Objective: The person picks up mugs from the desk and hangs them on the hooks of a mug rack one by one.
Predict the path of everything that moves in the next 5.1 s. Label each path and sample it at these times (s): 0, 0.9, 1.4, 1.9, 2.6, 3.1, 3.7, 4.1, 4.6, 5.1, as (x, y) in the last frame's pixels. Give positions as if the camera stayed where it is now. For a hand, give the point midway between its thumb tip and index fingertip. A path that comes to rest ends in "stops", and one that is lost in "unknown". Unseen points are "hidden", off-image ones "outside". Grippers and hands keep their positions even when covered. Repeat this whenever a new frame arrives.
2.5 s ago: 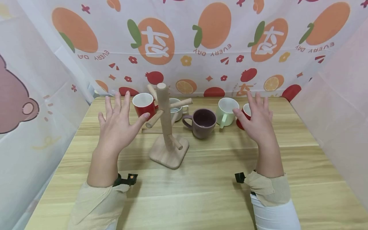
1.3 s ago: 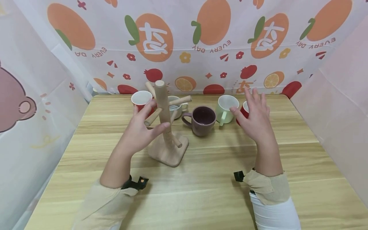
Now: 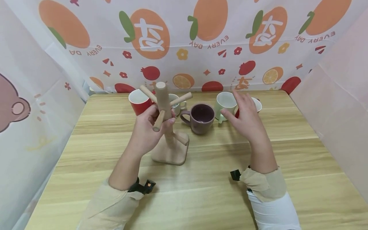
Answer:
wooden mug rack: (167, 122) (167, 121) (172, 120) (172, 118) stops
purple mug: (201, 119) (197, 120) (195, 118) (195, 118) (206, 131) (204, 148) (191, 158) (184, 157) (180, 152) (177, 148)
left hand: (162, 115) (166, 113) (172, 115) (173, 113) (170, 110) (143, 134) (165, 156) (168, 158) (162, 152) (160, 146)
right hand: (217, 100) (182, 114) (178, 117) (180, 117) (193, 131) (195, 147) (183, 155) (177, 152) (172, 147) (170, 140)

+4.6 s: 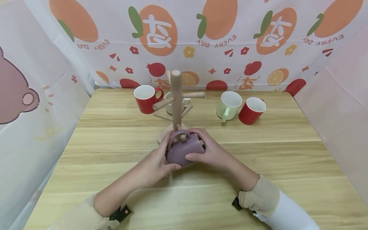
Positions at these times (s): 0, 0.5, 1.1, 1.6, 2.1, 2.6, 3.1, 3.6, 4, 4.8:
wooden mug rack: (177, 112) (177, 112) (177, 112) (177, 112) (177, 113) (177, 112) (177, 113) (177, 113) (177, 114) (187, 115)
left hand: (167, 148) (165, 143) (164, 131) (175, 120) (174, 121) (174, 120) (175, 121) (175, 122) (173, 119) (175, 125)
right hand: (177, 144) (175, 137) (175, 135) (176, 136) (176, 136) (176, 135) (184, 106) (159, 97) (155, 100) (168, 97)

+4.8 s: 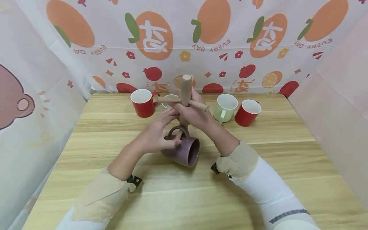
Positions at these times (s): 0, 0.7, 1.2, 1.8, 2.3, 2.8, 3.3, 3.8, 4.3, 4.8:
pale green ribbed mug: (225, 107) (225, 107) (225, 107) (225, 107) (225, 107) (222, 109) (219, 110) (220, 118) (221, 122) (223, 128)
left hand: (172, 127) (165, 130) (178, 121) (184, 120) stops
right hand: (164, 100) (174, 97) (176, 97) (192, 105) (218, 95) (215, 102) (207, 109) (205, 113) (210, 120) (214, 123)

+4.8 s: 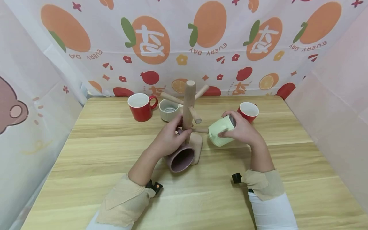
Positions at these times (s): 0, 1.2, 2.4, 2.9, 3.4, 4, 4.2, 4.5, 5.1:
pale green ribbed mug: (221, 131) (224, 142) (221, 147) (222, 144) (215, 145) (208, 144) (207, 144) (205, 143) (204, 142)
left hand: (181, 125) (176, 132) (209, 148) (199, 146) (178, 123) (183, 126) stops
right hand: (212, 126) (213, 131) (206, 134) (206, 129) (199, 129) (194, 128) (192, 128) (192, 127) (188, 126)

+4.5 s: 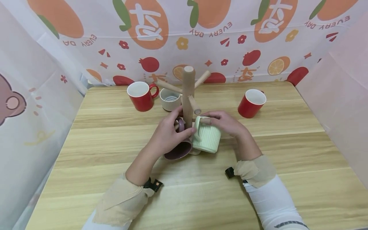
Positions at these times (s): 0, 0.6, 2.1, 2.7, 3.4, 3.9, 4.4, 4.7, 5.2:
wooden mug rack: (187, 111) (188, 111) (187, 112) (187, 112) (187, 112) (188, 115) (189, 119) (188, 119) (183, 118)
purple mug: (178, 146) (178, 146) (178, 146) (178, 146) (178, 146) (182, 153) (154, 147) (152, 140) (153, 133)
pale green ribbed mug: (206, 135) (205, 134) (204, 135) (204, 135) (204, 135) (206, 141) (203, 153) (198, 156) (184, 154)
left hand: (182, 119) (182, 119) (182, 119) (181, 119) (181, 122) (186, 124) (187, 126) (184, 125) (175, 126)
right hand: (193, 118) (189, 116) (182, 78) (171, 92) (171, 97) (171, 99) (168, 101) (168, 100) (164, 97)

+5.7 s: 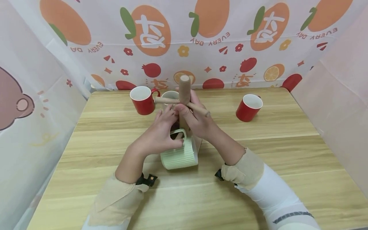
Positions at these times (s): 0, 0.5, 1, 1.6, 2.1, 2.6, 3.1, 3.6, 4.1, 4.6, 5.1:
red mug with white interior: (249, 108) (249, 108) (249, 108) (249, 108) (240, 111) (240, 111) (238, 111) (239, 100) (247, 100) (243, 146) (218, 158)
left hand: (174, 128) (174, 130) (173, 128) (173, 128) (172, 129) (173, 128) (173, 128) (175, 122) (144, 144) (175, 159) (191, 153)
right hand: (168, 96) (172, 97) (210, 85) (224, 96) (230, 101) (229, 95) (230, 99) (231, 94) (243, 98) (243, 159) (223, 170)

